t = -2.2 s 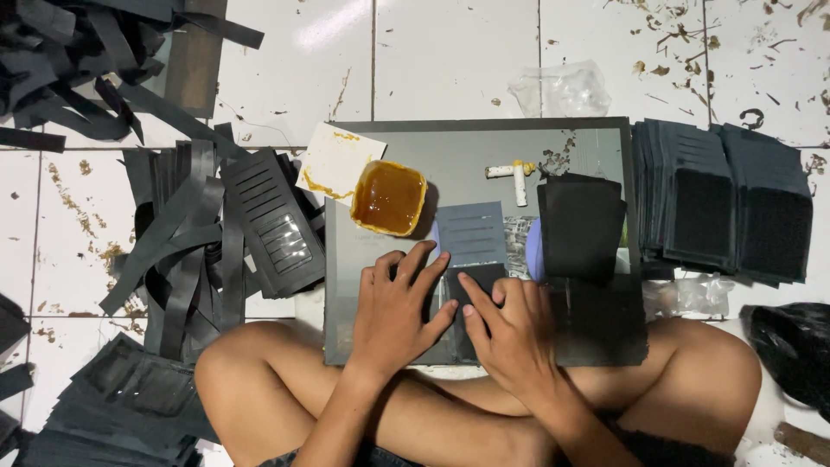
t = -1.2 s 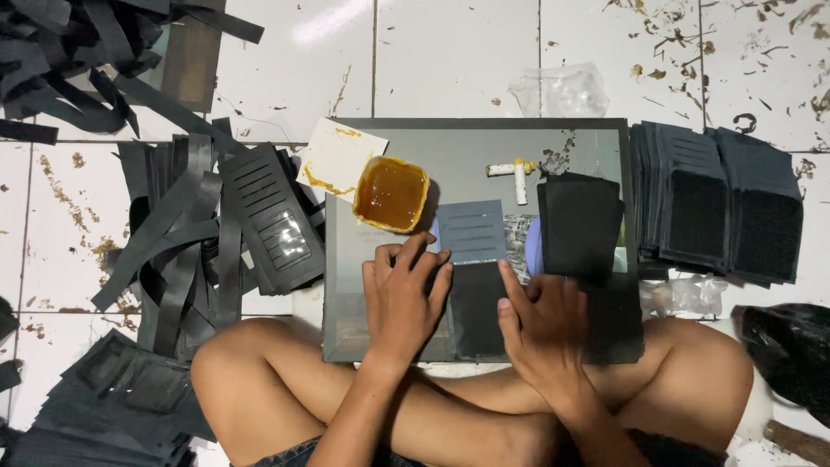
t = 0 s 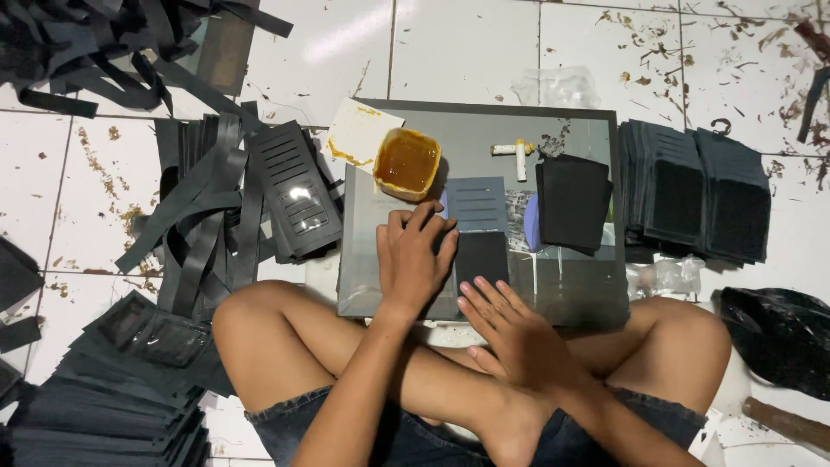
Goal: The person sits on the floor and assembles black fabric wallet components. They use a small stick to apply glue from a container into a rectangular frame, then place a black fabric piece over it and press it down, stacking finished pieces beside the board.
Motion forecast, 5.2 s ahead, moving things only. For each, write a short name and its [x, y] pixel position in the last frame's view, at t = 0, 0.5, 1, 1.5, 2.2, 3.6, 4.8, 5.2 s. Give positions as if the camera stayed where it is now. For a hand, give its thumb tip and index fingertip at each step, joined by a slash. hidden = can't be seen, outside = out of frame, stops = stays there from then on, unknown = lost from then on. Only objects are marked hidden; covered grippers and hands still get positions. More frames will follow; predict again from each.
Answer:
left hand: [453, 235]/[449, 224] [457, 233]/[454, 229] [457, 233]/[455, 227] [451, 233]/[455, 222] [444, 237]/[459, 225] [483, 280]/[493, 247] stops
right hand: [473, 351]/[462, 299] [471, 323]/[465, 275] [468, 348]/[456, 301] [477, 347]/[465, 302] [503, 277]/[499, 254] [494, 313]/[501, 265] [465, 352]/[468, 306] [466, 369]/[454, 329]

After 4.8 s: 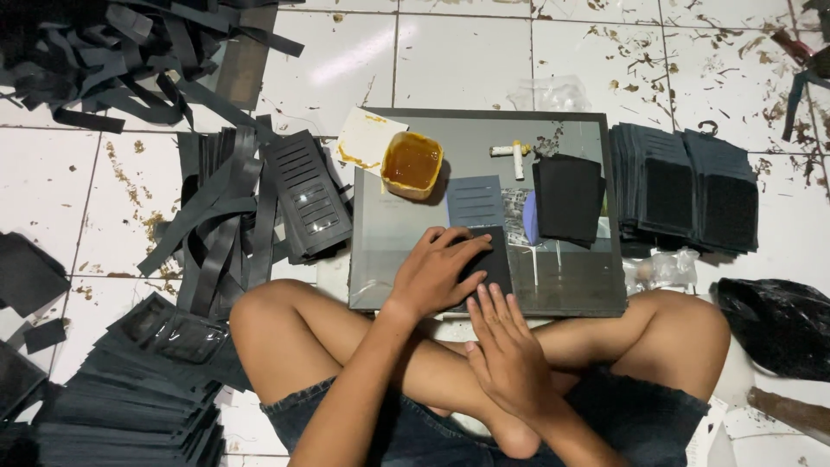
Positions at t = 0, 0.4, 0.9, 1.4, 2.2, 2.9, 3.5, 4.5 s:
gray slotted wallet panel with black fabric patch: [480, 236] [480, 236] [481, 239] [482, 237] [486, 239] [484, 242] [513, 306] [708, 228]
left hand: [481, 273]/[486, 245] [480, 273]/[487, 244] [482, 274]/[489, 245] [484, 273]/[491, 244] [467, 257]/[488, 230] [444, 273]/[449, 238] [454, 303]/[461, 283] [485, 269]/[488, 253]
right hand: [469, 345]/[470, 299] [470, 360]/[458, 321] [514, 346]/[512, 306] [517, 336]/[524, 292] [528, 329]/[540, 289] [521, 295]/[524, 269] [534, 320]/[527, 293] [726, 245]/[727, 213]

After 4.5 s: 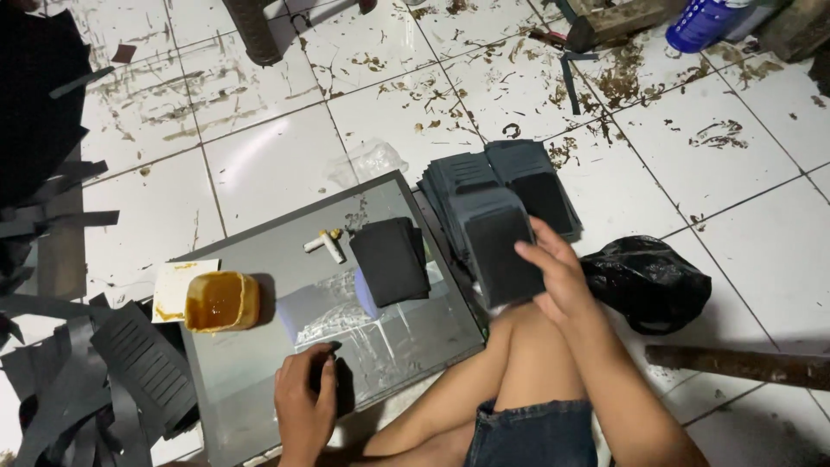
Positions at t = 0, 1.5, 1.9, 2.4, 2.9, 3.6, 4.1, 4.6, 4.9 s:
gray slotted wallet panel with black fabric patch: [499, 244] [452, 212] stops
gray slotted wallet panel with clear window: [145, 367] [145, 367] [139, 355] [114, 370] [250, 445] [326, 388] [288, 390] [292, 372] [318, 369]
left hand: [332, 367]/[330, 349] [231, 419]/[243, 441] [139, 386]/[109, 413] [90, 416]/[94, 432] outside [287, 415]/[270, 390] [282, 378]/[275, 350] [310, 388]/[299, 358] [318, 395]/[316, 371]
right hand: [522, 251]/[516, 219] [313, 430]/[301, 415] [271, 444]/[254, 432] [280, 433]/[269, 419] outside/[279, 458] [347, 382]/[334, 348] [325, 445]/[314, 421] [369, 394]/[346, 367] [394, 403]/[380, 373]

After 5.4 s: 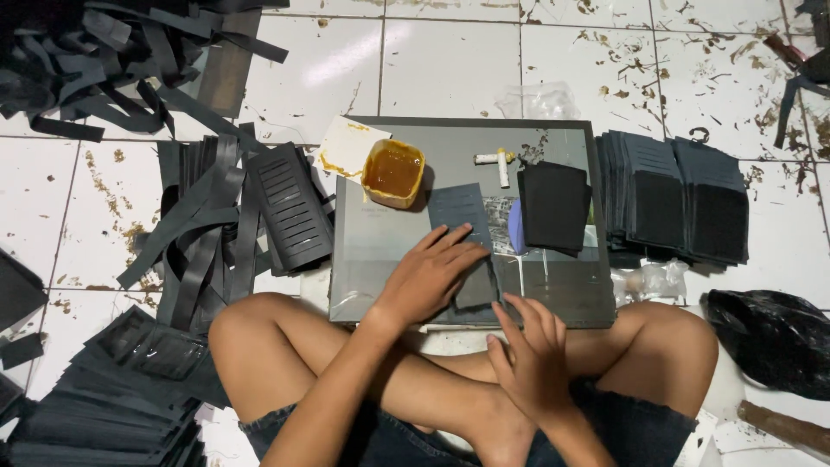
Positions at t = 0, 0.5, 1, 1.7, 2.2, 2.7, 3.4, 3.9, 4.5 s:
small white glue applicator stick: [503, 169] [503, 169] [503, 169] [503, 169] [503, 169] [503, 169] [512, 178] [474, 171] [413, 183]
left hand: [466, 274]/[484, 249] [464, 262]/[479, 242] [456, 261]/[478, 243] [464, 257]/[479, 243] [458, 255]/[485, 240] [460, 258]/[483, 238] [441, 263]/[461, 233] [439, 257]/[451, 222] [442, 250]/[446, 230]
right hand: [491, 342]/[494, 306] [468, 326]/[465, 291] [478, 326]/[480, 294] [484, 326]/[485, 305] [478, 300]/[485, 300] [478, 326]/[482, 290] [504, 196]/[518, 192] [481, 179]/[474, 167] [409, 179]/[414, 174]

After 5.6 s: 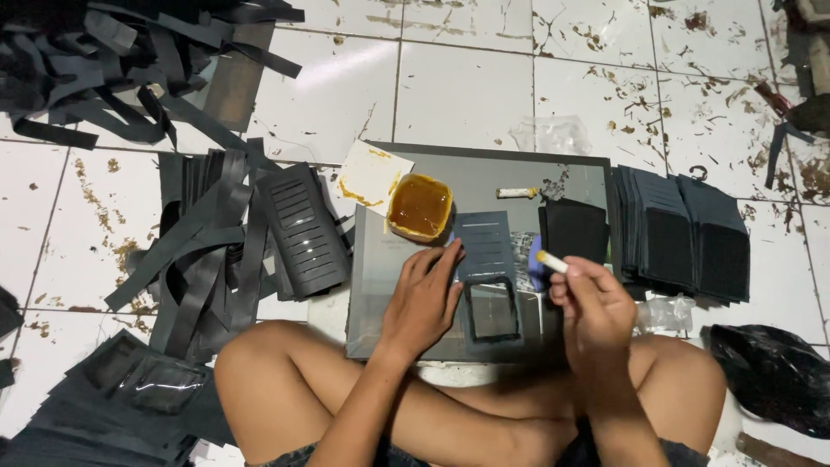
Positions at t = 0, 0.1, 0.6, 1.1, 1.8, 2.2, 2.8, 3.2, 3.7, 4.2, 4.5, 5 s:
gray slotted wallet panel with clear window: [488, 276] [488, 276] [485, 274] [484, 269] [480, 268] [480, 269] [482, 270] [479, 295] [479, 295] [483, 276] stops
small white glue applicator stick: [555, 263] [533, 273] [516, 276] [476, 274] [464, 287] [465, 328] [506, 283] [414, 203] [432, 223] [530, 259] [508, 266] [515, 284]
left hand: [457, 283]/[457, 240] [457, 284]/[456, 239] [457, 284]/[456, 239] [455, 282]/[455, 237] [437, 277]/[448, 231] [440, 280]/[444, 233] [439, 274]/[449, 235] [449, 279]/[447, 250] stops
right hand: [573, 272]/[569, 261] [549, 282]/[553, 272] [516, 281]/[520, 276] [476, 282]/[477, 277] [469, 291]/[471, 290] [474, 335]/[473, 328] [524, 295]/[524, 278] [423, 204]/[420, 196] [444, 214]/[443, 215] [542, 263]/[542, 252] [514, 266]/[513, 263] [519, 283]/[520, 282]

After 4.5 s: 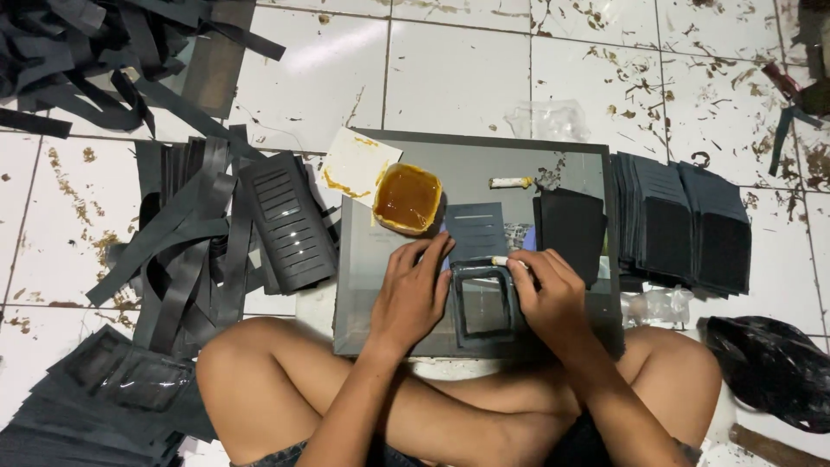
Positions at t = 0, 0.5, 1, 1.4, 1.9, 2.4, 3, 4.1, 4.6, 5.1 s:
small white glue applicator stick: [504, 262] [512, 281] [518, 335] [510, 338] [493, 348] [492, 346] [491, 333] [549, 300] [523, 181] [518, 186]
right hand: [510, 261]/[509, 257] [515, 278]/[516, 277] [525, 337]/[525, 331] [516, 342]/[518, 341] [505, 355]/[505, 348] [498, 351]/[495, 344] [497, 345]/[496, 337] [550, 313]/[567, 302] [522, 185]/[529, 174] [535, 206]/[548, 193]

